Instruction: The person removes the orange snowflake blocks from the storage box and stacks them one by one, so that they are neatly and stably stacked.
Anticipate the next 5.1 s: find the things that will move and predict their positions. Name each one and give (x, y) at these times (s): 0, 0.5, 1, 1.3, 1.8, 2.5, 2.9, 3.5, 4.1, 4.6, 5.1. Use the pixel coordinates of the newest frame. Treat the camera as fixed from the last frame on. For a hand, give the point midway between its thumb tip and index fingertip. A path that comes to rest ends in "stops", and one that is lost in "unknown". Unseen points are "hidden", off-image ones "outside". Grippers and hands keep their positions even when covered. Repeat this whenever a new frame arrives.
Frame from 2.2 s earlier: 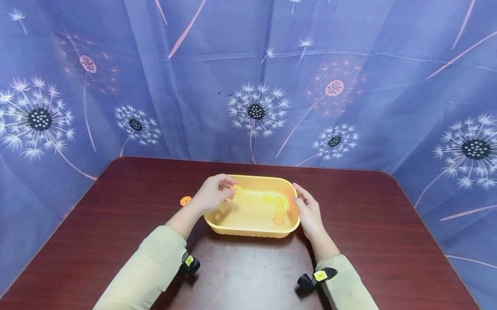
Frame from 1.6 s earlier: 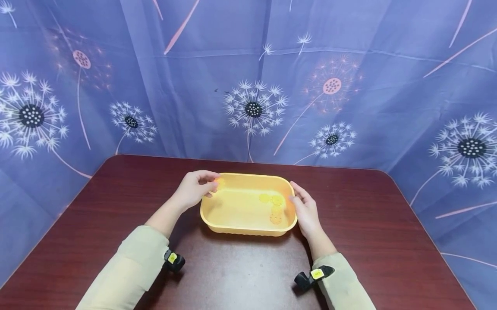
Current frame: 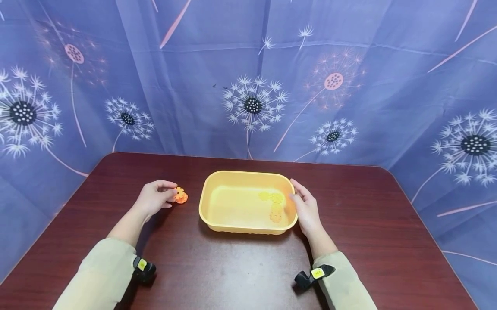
left hand: (179, 189) (179, 193) (182, 192) (181, 193) (181, 191) (182, 185) (189, 175) (210, 181) (230, 189) (246, 193) (263, 198)

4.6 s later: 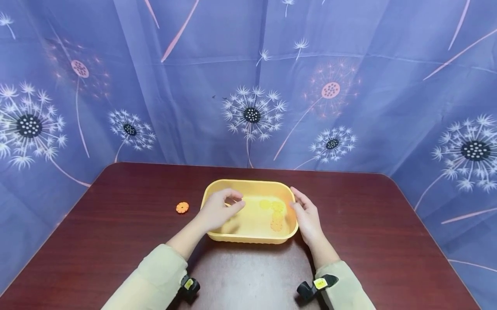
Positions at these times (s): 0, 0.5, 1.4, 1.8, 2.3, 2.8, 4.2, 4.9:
orange snowflake block: (276, 226) (276, 226) (276, 226) (276, 226) (277, 225) (273, 220) (255, 210) (237, 202)
left hand: (246, 201) (263, 205) (282, 218) (280, 220) (282, 225) (279, 225) (258, 208) (238, 199)

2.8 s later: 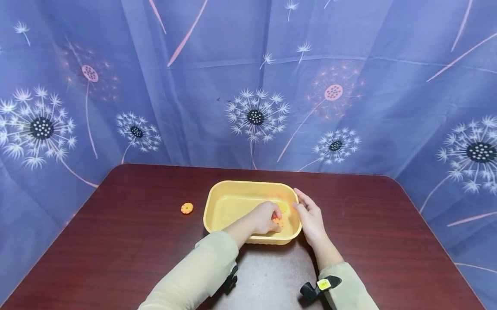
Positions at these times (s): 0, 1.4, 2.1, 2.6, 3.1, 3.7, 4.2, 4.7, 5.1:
orange snowflake block: (276, 221) (259, 210) (240, 202) (223, 197) (210, 193) (194, 190) (186, 196) (185, 201) (185, 205)
left hand: (282, 226) (262, 209) (241, 199) (224, 194) (211, 191) (193, 187) (186, 193) (185, 198) (184, 200)

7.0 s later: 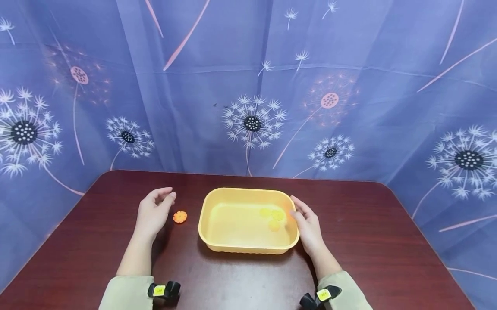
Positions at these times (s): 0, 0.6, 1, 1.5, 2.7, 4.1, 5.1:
orange snowflake block: (266, 213) (266, 213) (266, 213) (266, 213) (266, 213) (263, 213) (255, 212)
left hand: (176, 192) (219, 197) (238, 204) (260, 211) (269, 211) (267, 217) (258, 212)

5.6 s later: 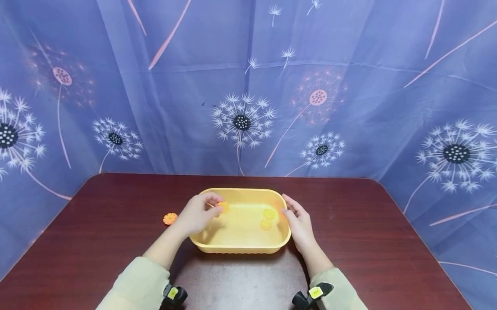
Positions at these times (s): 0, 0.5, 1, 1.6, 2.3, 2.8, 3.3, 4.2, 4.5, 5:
orange snowflake block: (223, 207) (196, 203) (176, 206) (172, 205) (168, 203) (165, 208) (165, 214) (168, 217) stops
left hand: (226, 206) (199, 203) (178, 203) (172, 203) (167, 200) (165, 203) (165, 209) (168, 212) stops

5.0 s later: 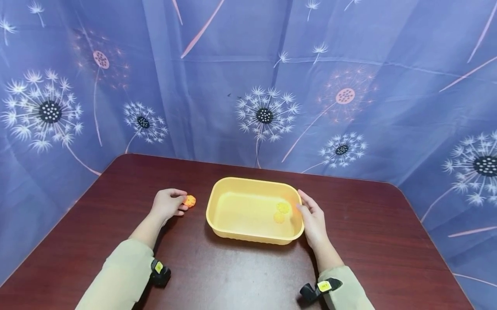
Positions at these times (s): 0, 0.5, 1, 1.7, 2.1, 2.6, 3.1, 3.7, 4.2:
left hand: (189, 195) (180, 191) (183, 182) (208, 185) (220, 187) (236, 190) (261, 197) (280, 204) (285, 211)

